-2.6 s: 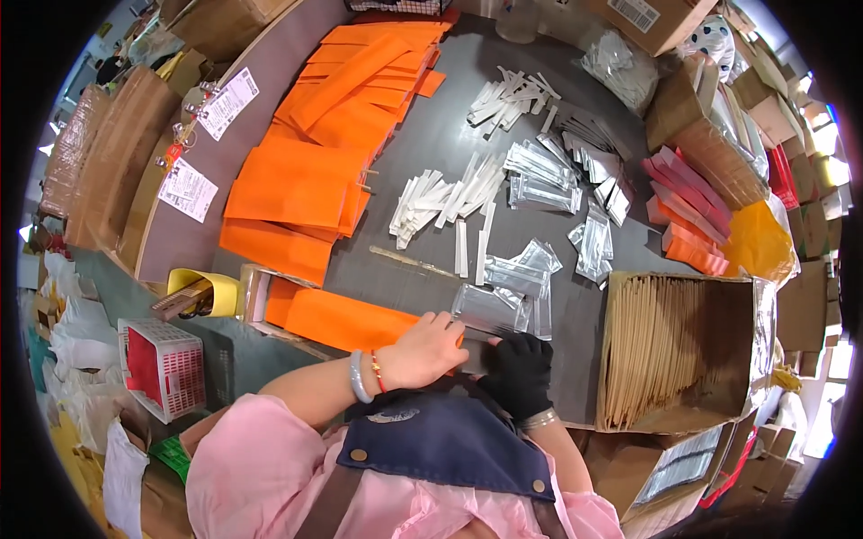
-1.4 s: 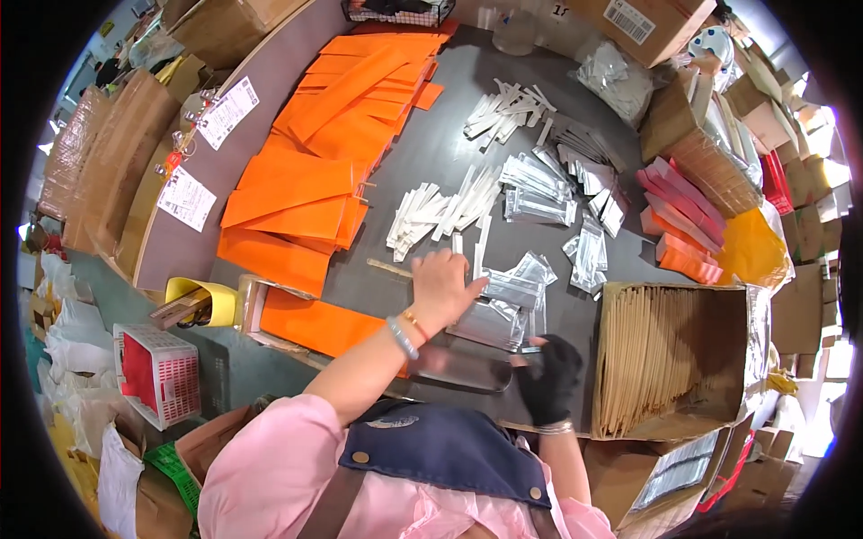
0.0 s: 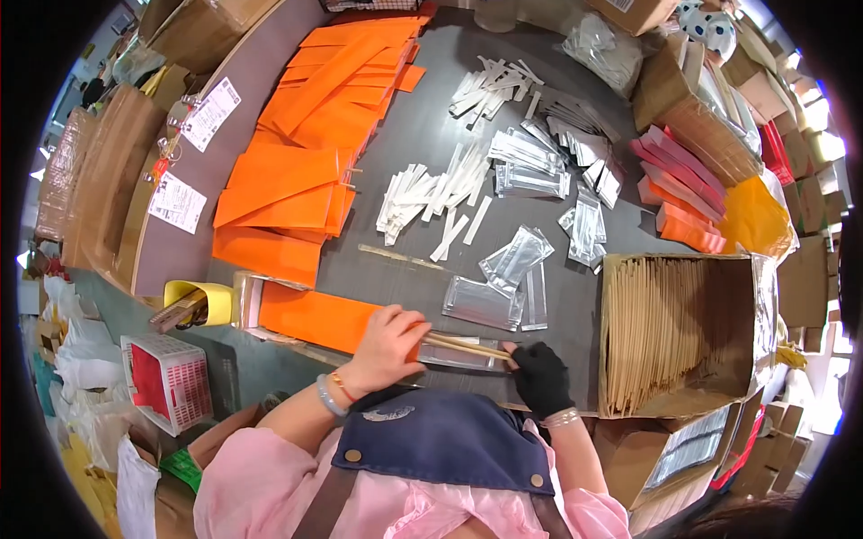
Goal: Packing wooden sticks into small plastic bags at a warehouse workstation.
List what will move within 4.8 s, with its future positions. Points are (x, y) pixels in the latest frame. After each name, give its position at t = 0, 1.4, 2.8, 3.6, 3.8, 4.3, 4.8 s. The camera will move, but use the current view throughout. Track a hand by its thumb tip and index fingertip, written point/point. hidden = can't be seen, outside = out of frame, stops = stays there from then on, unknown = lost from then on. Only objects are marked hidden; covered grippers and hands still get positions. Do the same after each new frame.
flat metal guide plate with rounded ends: (465, 358) (465, 351) (487, 351) (487, 351) (487, 351) (496, 325) (468, 348)
orange sleeve: (326, 321) (282, 183) (282, 183) (282, 183) (282, 183) hidden hidden
orange sleeve: hidden (325, 320) (325, 320) (341, 324) (348, 320) (282, 204) (275, 197)
small clear plastic packet: hidden (514, 258) (519, 271) (470, 355) hidden hidden hidden
left hand: (419, 370)/(428, 327) (417, 341)/(387, 286) (493, 290)/(483, 278) (424, 366)/(442, 322) (437, 361)/(461, 324) (346, 258)/(359, 242) (418, 338)/(387, 285)
right hand: (514, 364)/(511, 350) (485, 379)/(504, 344) (660, 370)/(664, 366) (503, 348)/(504, 343) (447, 355)/(455, 331) (501, 362)/(529, 334) (489, 379)/(510, 343)

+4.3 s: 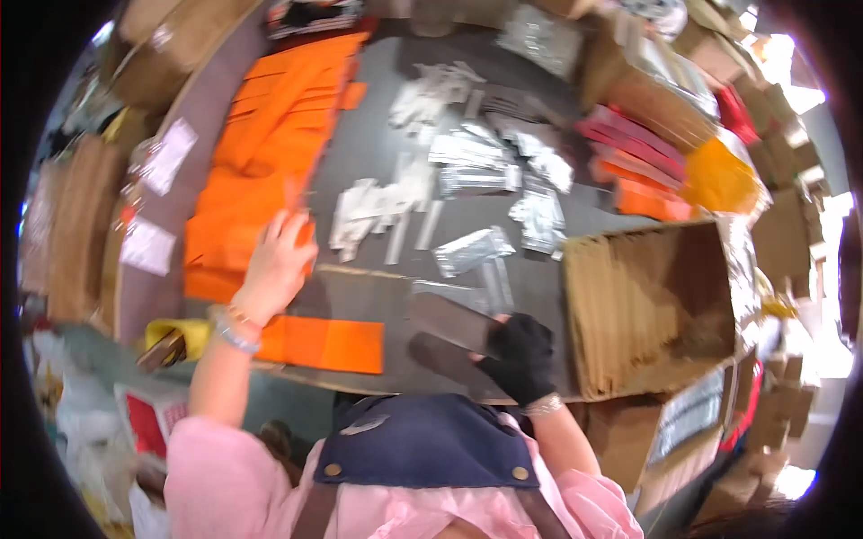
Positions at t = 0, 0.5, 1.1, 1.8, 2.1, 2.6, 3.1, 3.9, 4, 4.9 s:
flat metal guide plate with rounded ends: (456, 323) (435, 350) (441, 351) (441, 351) (441, 351) (441, 351) (438, 352) (418, 357) (402, 353) (434, 351)
orange sleeve: (318, 344) (318, 344) (318, 344) (318, 344) (308, 340) (316, 343) (307, 336) (224, 233) stops
few wooden sticks: hidden hidden hidden (634, 287) (493, 317) (453, 344) hidden hidden hidden hidden
small clear plastic packet: (472, 251) (472, 251) (472, 251) (474, 261) (435, 351) (444, 355) hidden hidden hidden hidden
white paper strip: hidden (398, 241) (401, 236) (465, 258) (431, 348) hidden hidden hidden hidden hidden
white paper strip: (429, 225) (429, 225) (429, 225) (429, 225) (429, 225) (429, 225) (429, 225) (429, 225) (429, 225) (470, 249)
left hand: (308, 279)/(317, 262) (390, 347)/(352, 300) (393, 252)/(387, 250) (454, 280)/(446, 270) (406, 363)/(405, 336) (405, 372)/(410, 327) (395, 359)/(405, 354) (391, 350)/(354, 301) (396, 342)/(364, 296) (454, 254)/(449, 245)
right hand: (473, 359)/(496, 328) (464, 378)/(479, 340) (572, 332)/(585, 322) (629, 345)/(631, 342) (552, 346)/(548, 333) (479, 350)/(481, 343) (456, 375)/(467, 335) (428, 380)/(439, 340) (406, 373)/(413, 332) (619, 345)/(622, 341)

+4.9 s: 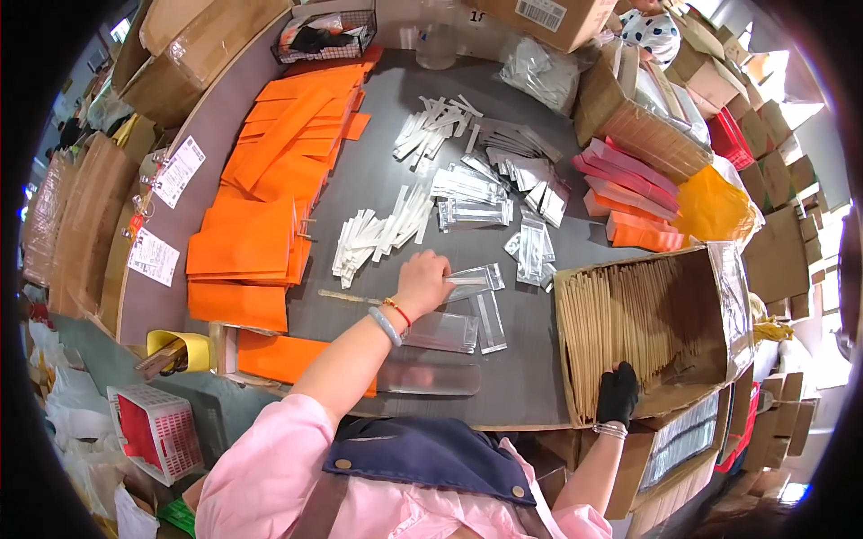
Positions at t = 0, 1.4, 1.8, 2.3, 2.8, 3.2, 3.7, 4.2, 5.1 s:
flat metal guide plate with rounded ends: (427, 377) (432, 374) (448, 352) (441, 369) (392, 374) (425, 375) stops
orange sleeve: (290, 360) (321, 361) (249, 262) (237, 249) stops
small clear plastic packet: hidden hidden hidden (437, 330) (437, 330) (437, 330) (437, 330) (446, 332) (418, 376)
white paper strip: hidden hidden hidden hidden hidden hidden (366, 275) (442, 330) hidden
left hand: (449, 284)/(445, 276) (410, 381)/(423, 357) (313, 312)/(321, 299) (383, 374)/(352, 329) (384, 359)/(359, 316) (386, 259)/(380, 253) (374, 279)/(363, 269) (427, 331)/(429, 312) (394, 396)/(395, 353)
right hand: (610, 374)/(614, 369) (428, 391)/(438, 359) (460, 386)/(481, 353) (454, 396)/(470, 363) (392, 393)/(398, 355) (490, 373)/(503, 348) (585, 366)/(600, 354) (611, 372)/(620, 365) (462, 381)/(456, 366)

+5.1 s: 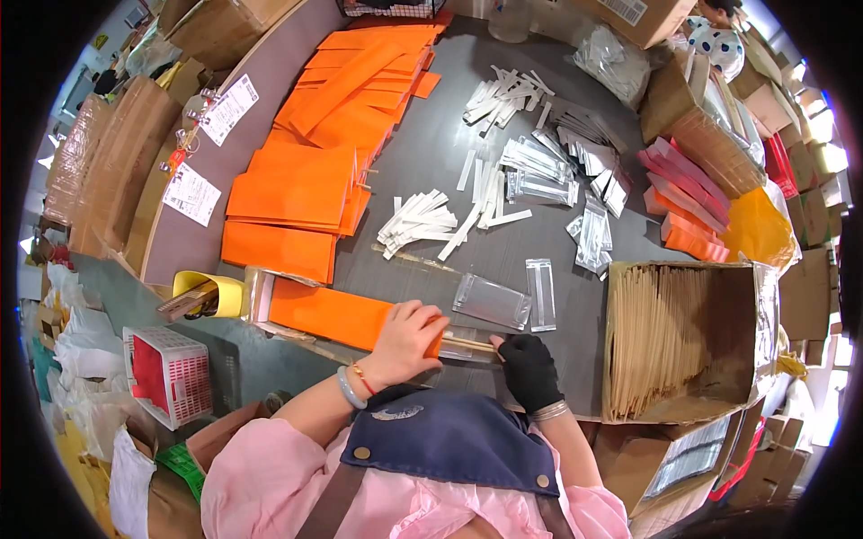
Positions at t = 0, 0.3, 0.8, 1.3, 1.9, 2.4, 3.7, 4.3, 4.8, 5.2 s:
flat metal guide plate with rounded ends: (469, 348) (469, 348) (518, 319) (474, 351) (469, 346) (469, 346) (469, 346) (491, 334) (444, 343) (470, 344)
orange sleeve: (348, 318) (351, 317) (289, 227) (281, 222) (281, 222) (281, 222) (281, 222) hidden hidden hidden
orange sleeve: hidden hidden (331, 315) (331, 315) (331, 315) (331, 315) (353, 317) (287, 194) stops
white paper strip: hidden hidden hidden (454, 245) (453, 243) (491, 293) hidden hidden hidden hidden
left hand: (433, 365)/(443, 320) (451, 355)/(465, 320) (384, 265)/(385, 258) (422, 338)/(394, 285) (444, 252)/(440, 241) (475, 298)/(475, 286) (456, 357)/(468, 323) (402, 308)/(394, 259) (427, 334)/(401, 276) (429, 227)/(427, 219)
right hand: (504, 358)/(501, 343) (464, 357)/(474, 337) (526, 361)/(552, 332) (489, 379)/(509, 344) (599, 352)/(615, 343) (645, 371)/(651, 368) (464, 356)/(475, 333) (502, 369)/(527, 338) (449, 367)/(465, 329) (561, 347)/(579, 328)

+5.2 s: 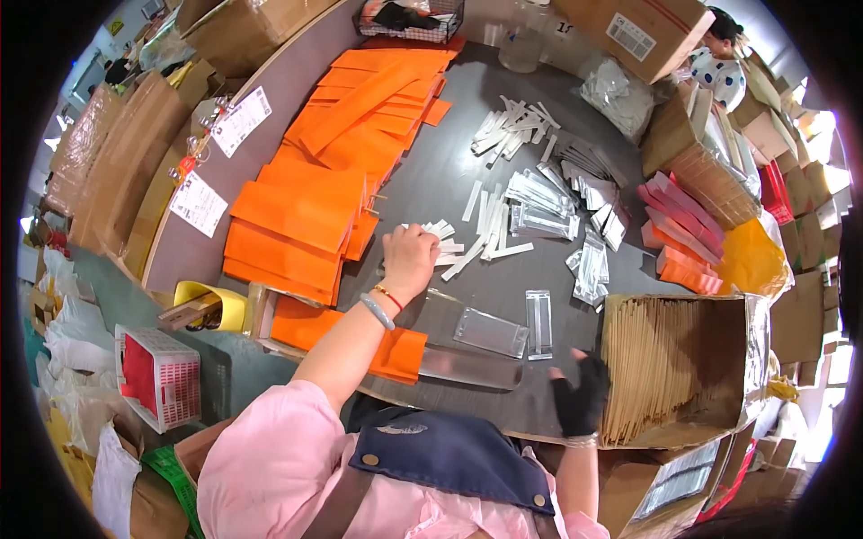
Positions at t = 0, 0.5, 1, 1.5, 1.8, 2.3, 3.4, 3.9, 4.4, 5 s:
flat metal guide plate with rounded ends: (469, 367) (469, 367) (469, 367) (469, 367) (469, 367) (469, 367) (447, 369) (473, 371) stops
orange sleeve: (324, 331) (324, 331) (324, 331) (343, 334) (346, 336) (366, 339) (300, 198) stops
few wooden sticks: hidden hidden (679, 358) (485, 371) (468, 366) hidden hidden hidden hidden hidden
small clear plastic packet: (491, 331) (497, 334) (481, 341) (461, 368) (459, 369) hidden hidden hidden hidden hidden
small clear plastic packet: hidden hidden hidden (495, 331) (495, 331) (495, 331) (495, 331) (495, 331) (500, 334) (459, 369)
white paper strip: hidden hidden (484, 339) (457, 372) (448, 371) hidden hidden hidden hidden hidden
white paper strip: hidden (460, 278) (460, 278) (460, 278) (460, 278) (460, 278) (460, 278) (460, 277) (495, 333) (459, 368)
left hand: (435, 252)/(433, 245) (481, 323)/(484, 311) (471, 355)/(466, 343) (420, 378)/(429, 339) (427, 383)/(437, 343) (447, 371)/(465, 341) (429, 355)/(407, 304) (449, 292)/(441, 292) (478, 337)/(478, 321) (422, 384)/(434, 342)
right hand: (558, 374)/(576, 357) (635, 400)/(642, 397) (652, 405)/(656, 400) (521, 388)/(518, 373) (500, 380)/(492, 365) (459, 375)/(472, 355) (455, 392)/(474, 356) (630, 393)/(642, 390) (638, 399)/(643, 398) (528, 388)/(524, 375)

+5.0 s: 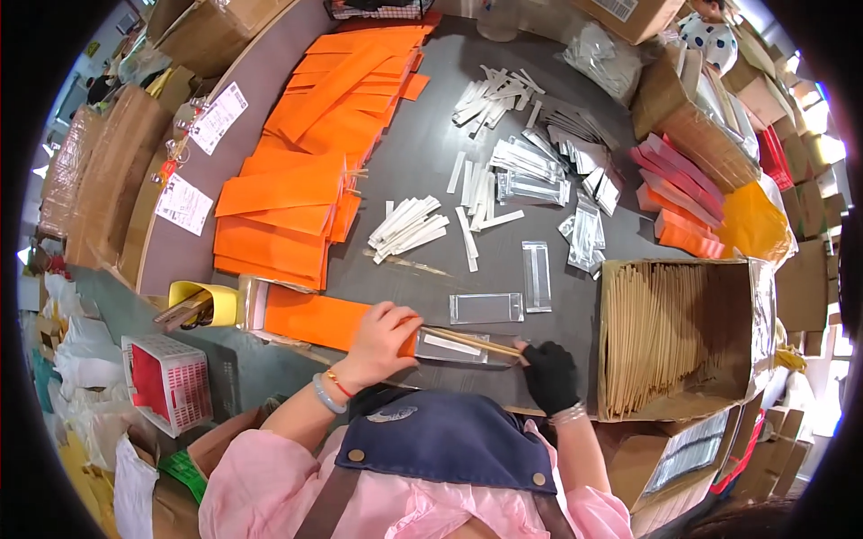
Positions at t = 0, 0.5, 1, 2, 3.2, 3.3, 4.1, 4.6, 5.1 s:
flat metal guide plate with rounded ends: (467, 350) (467, 350) (498, 321) (463, 345) (463, 345) (463, 345) (463, 345) (480, 325) (474, 344)
orange sleeve: (330, 321) (345, 323) (277, 204) (281, 198) (281, 198) (281, 198) (281, 198) (281, 198) hidden
orange sleeve: hidden hidden (323, 318) (323, 318) (323, 318) (323, 318) (344, 324) (323, 291) (276, 212)
few wooden sticks: hidden hidden hidden hidden (661, 315) (592, 311) hidden hidden hidden
small clear plastic packet: (485, 307) (485, 307) (485, 307) (485, 307) (488, 303) (468, 333) hidden hidden hidden
white paper strip: hidden hidden hidden (435, 227) (485, 302) (475, 327) hidden hidden hidden
left hand: (416, 364)/(423, 320) (446, 355)/(463, 322) (356, 267)/(357, 245) (417, 241)/(413, 234) (467, 319)/(462, 310) (456, 335)/(450, 325) (438, 360)/(449, 319) (414, 316)/(414, 313) (420, 343)/(387, 285)
right hand: (525, 361)/(519, 348) (454, 359)/(464, 336) (510, 358)/(535, 327) (556, 343)/(576, 323) (649, 377)/(653, 370) (615, 371)/(615, 364) (462, 356)/(468, 335) (501, 363)/(519, 325) (493, 375)/(514, 339)

